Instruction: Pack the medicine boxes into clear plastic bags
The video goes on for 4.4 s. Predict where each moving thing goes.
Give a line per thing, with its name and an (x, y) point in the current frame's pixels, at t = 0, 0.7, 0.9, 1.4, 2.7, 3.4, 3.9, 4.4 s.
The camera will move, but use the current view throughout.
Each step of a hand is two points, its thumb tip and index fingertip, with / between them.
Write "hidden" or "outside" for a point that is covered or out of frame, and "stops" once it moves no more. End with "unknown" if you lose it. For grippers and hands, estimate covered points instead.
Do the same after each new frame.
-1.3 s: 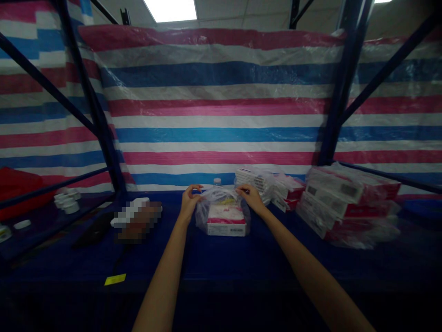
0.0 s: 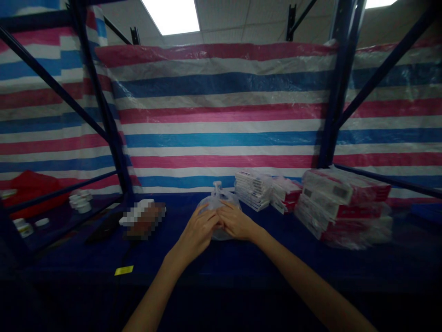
pink and white medicine box: (223, 220) (223, 220) (223, 220) (223, 220) (223, 220) (223, 220) (222, 218) (226, 196)
clear plastic bag with yellow smiley: (220, 212) (225, 230) (226, 228) (222, 227) (226, 228) (228, 232) (225, 231) (226, 225)
left hand: (216, 225)/(223, 229) (201, 218)/(193, 226) (201, 215)/(199, 213) (213, 212)/(215, 209) (216, 220)/(213, 200) (217, 231)/(217, 203) (209, 203)/(214, 199) (210, 205)/(214, 206)
right hand: (219, 223)/(217, 221) (254, 223)/(256, 229) (260, 225)/(255, 227) (233, 218)/(231, 212) (237, 227)/(238, 204) (251, 227)/(247, 226) (228, 230)/(222, 203) (232, 200)/(239, 185)

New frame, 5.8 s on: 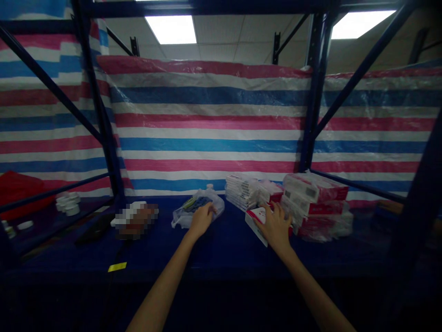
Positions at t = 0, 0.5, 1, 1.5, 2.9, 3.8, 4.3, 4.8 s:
clear plastic bag with yellow smiley: (198, 209) (197, 228) (197, 229) (202, 232) (209, 230) (208, 223) (211, 231) (203, 230)
left hand: (215, 211)/(218, 209) (191, 219)/(206, 215) (192, 220)/(201, 209) (196, 219)/(201, 205) (183, 212)/(191, 203) (186, 228)/(182, 211) (193, 230)/(190, 216) (195, 230)/(194, 215)
right hand: (255, 217)/(260, 207) (215, 234)/(214, 221) (221, 233)/(222, 218) (220, 234)/(224, 225) (247, 218)/(246, 215) (243, 208)/(246, 206) (233, 255)/(227, 253) (210, 250)/(206, 243)

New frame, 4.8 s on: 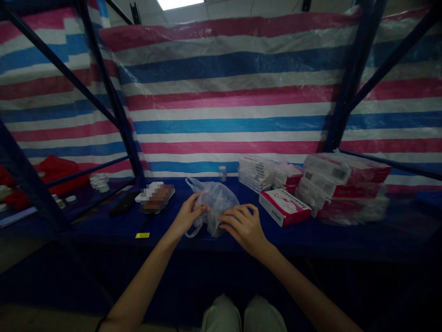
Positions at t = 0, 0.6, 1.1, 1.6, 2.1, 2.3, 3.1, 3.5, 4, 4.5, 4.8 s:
clear plastic bag with yellow smiley: (216, 207) (216, 210) (215, 213) (212, 212) (217, 224) (215, 220) (224, 211) (223, 213) (220, 212) (222, 214) (217, 213)
left hand: (209, 207)/(207, 194) (213, 218)/(214, 202) (170, 206)/(179, 203) (221, 235)/(232, 217) (206, 251)/(219, 241) (200, 243)/(213, 228) (173, 230)/(186, 221) (170, 229)/(181, 218) (173, 224)/(179, 224) (211, 205)/(215, 191) (220, 211)/(209, 198)
right hand: (223, 225)/(219, 219) (228, 223)/(223, 227) (262, 206)/(264, 210) (242, 228)/(244, 225) (260, 213)/(247, 209) (255, 211)/(244, 208) (268, 225)/(248, 218) (270, 227)/(252, 222) (265, 230)/(251, 227) (236, 200)/(225, 192) (230, 199)/(227, 192)

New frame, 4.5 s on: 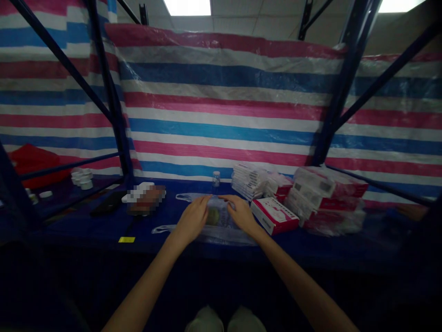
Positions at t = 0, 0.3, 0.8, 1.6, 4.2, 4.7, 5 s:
clear plastic bag with yellow smiley: (215, 219) (209, 218) (206, 232) stops
stack of white and blue medicine boxes: (249, 177) (249, 177) (249, 177) (249, 177) (216, 213) stops
clear plastic bag: (251, 177) (251, 177) (251, 177) (251, 177) (216, 215) stops
left hand: (205, 210)/(210, 195) (212, 217)/(202, 202) (208, 212)/(212, 204) (231, 225)/(237, 223) unknown
right hand: (230, 206)/(220, 197) (223, 204)/(221, 198) (228, 214)/(230, 203) (249, 255)/(251, 237) (230, 198)/(221, 199) (230, 203)/(222, 199) (227, 205)/(221, 195)

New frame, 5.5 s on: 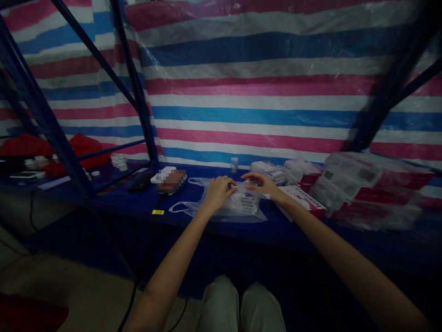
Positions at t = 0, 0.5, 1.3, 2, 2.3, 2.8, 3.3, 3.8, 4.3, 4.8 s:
stack of white and blue medicine boxes: (240, 200) (235, 197) (226, 191) (234, 195) (234, 195) (230, 194) (236, 181) (272, 158) (266, 169) (226, 169)
clear plastic bag: (240, 198) (235, 197) (223, 192) (234, 205) (234, 207) (232, 207) (229, 200) (236, 192) (203, 151) (163, 163)
left hand: (236, 186)/(235, 185) (226, 190)/(225, 187) (232, 209)/(243, 205) (212, 188)/(215, 183) (213, 189)/(213, 187) (215, 187)/(217, 182) (221, 197)/(218, 190) (258, 199)/(262, 199) (188, 135)/(186, 129) (156, 149)/(136, 131)
right hand: (245, 187)/(241, 179) (254, 186)/(251, 183) (241, 198)/(235, 194) (262, 194)/(258, 191) (256, 191)/(249, 190) (238, 199)/(235, 175) (239, 188)/(241, 162) (282, 159)/(292, 140) (269, 177)/(281, 147) (226, 178)/(220, 161)

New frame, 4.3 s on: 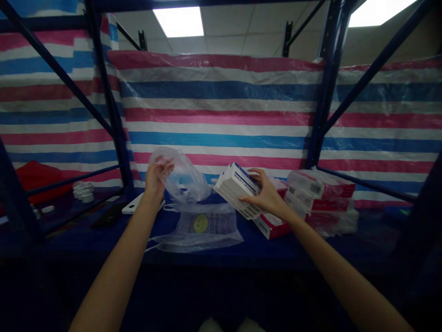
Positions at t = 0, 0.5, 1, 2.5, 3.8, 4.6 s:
stack of white and blue medicine boxes: (239, 191) (206, 192) (203, 197) stops
clear plastic bag: (181, 177) (135, 194) (170, 190) (208, 221) (207, 213) (205, 221)
left hand: (165, 164)/(163, 158) (129, 182)/(108, 164) (169, 200)/(164, 176) (186, 191)/(190, 195) (183, 199)/(190, 196) (166, 214)/(170, 208)
right hand: (241, 199)/(248, 170) (206, 202)/(200, 185) (192, 186)/(185, 177) (235, 229)/(233, 219) (229, 196)/(229, 191) (238, 229)/(230, 231)

